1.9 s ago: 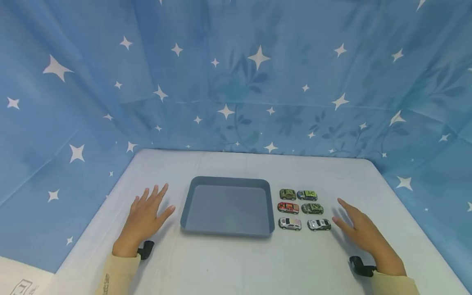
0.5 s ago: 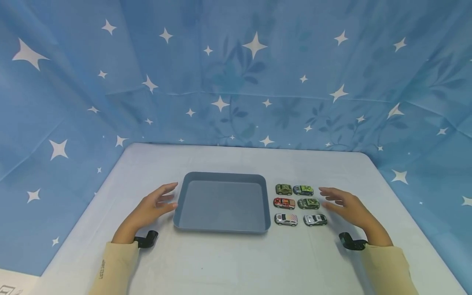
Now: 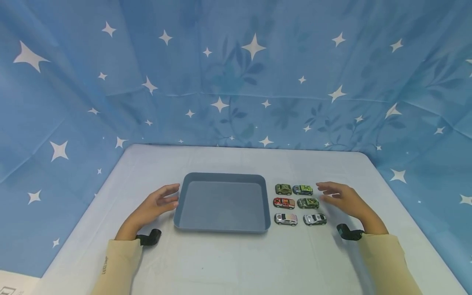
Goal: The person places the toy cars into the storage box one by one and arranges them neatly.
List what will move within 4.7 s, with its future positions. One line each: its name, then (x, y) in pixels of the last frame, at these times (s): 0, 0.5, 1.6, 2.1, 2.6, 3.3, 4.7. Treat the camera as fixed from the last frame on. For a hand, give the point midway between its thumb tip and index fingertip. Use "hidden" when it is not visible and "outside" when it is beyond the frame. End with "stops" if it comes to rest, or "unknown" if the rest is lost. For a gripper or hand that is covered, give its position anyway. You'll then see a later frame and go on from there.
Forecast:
lime green and blue toy car: (302, 190) (302, 190) (302, 189) (302, 189) (303, 189) (301, 187) (286, 188)
right hand: (322, 193) (320, 190) (311, 190) (308, 192) (310, 190) (307, 189) (292, 190)

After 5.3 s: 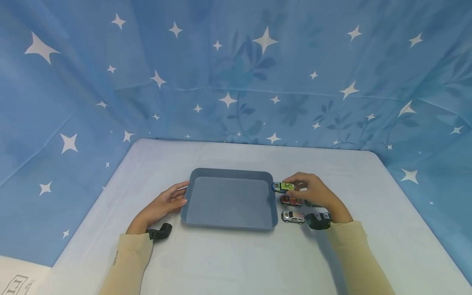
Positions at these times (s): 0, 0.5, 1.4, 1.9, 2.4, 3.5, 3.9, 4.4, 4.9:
lime green and blue toy car: (283, 187) (275, 186) (261, 184) (253, 184) (244, 184) (228, 182) (223, 181) (217, 180) (211, 180)
right hand: (289, 189) (282, 189) (267, 186) (260, 186) (250, 186) (233, 184) (228, 183) (221, 182) (216, 181)

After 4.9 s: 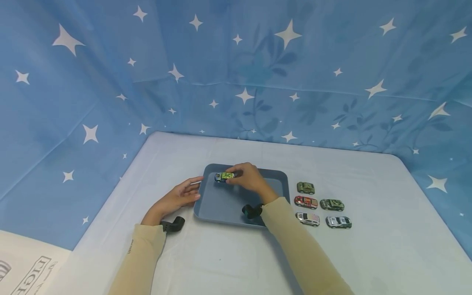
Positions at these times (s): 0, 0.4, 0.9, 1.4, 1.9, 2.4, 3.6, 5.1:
right hand: (230, 178) (226, 179) (222, 181) (222, 182) (222, 182) (227, 180) (239, 187) (267, 189)

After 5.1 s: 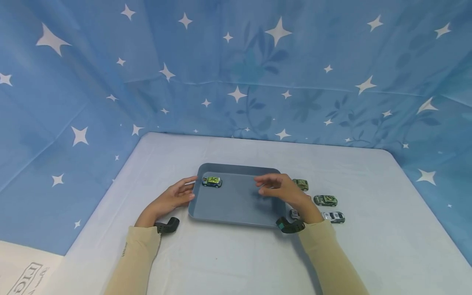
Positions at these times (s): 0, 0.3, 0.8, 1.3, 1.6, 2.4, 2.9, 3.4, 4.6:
right hand: (261, 187) (264, 188) (271, 188) (282, 190) (289, 190) (305, 192) (316, 193) (323, 195) (331, 199)

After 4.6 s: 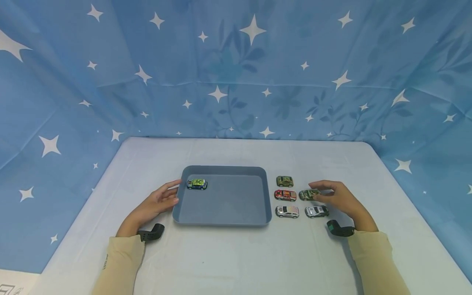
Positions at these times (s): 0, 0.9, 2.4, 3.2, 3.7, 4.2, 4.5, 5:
long green camouflage toy car: (310, 195) (310, 194) (303, 189) (291, 190) (282, 191) (272, 190) (266, 190) (258, 191)
right hand: (315, 193) (315, 196) (309, 192) (298, 192) (288, 192) (278, 191) (273, 191) (266, 193)

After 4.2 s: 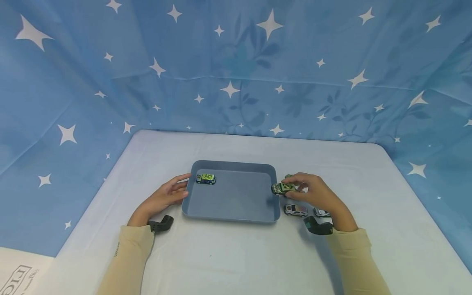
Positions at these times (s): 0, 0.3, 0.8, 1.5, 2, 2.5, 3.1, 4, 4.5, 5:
long green camouflage toy car: (284, 188) (278, 188) (270, 189) (257, 191) (248, 192) (239, 193) (231, 193) (223, 192) (217, 191) (213, 192)
right hand: (288, 190) (284, 190) (276, 191) (262, 193) (253, 195) (244, 196) (236, 196) (226, 194) (221, 193) (217, 193)

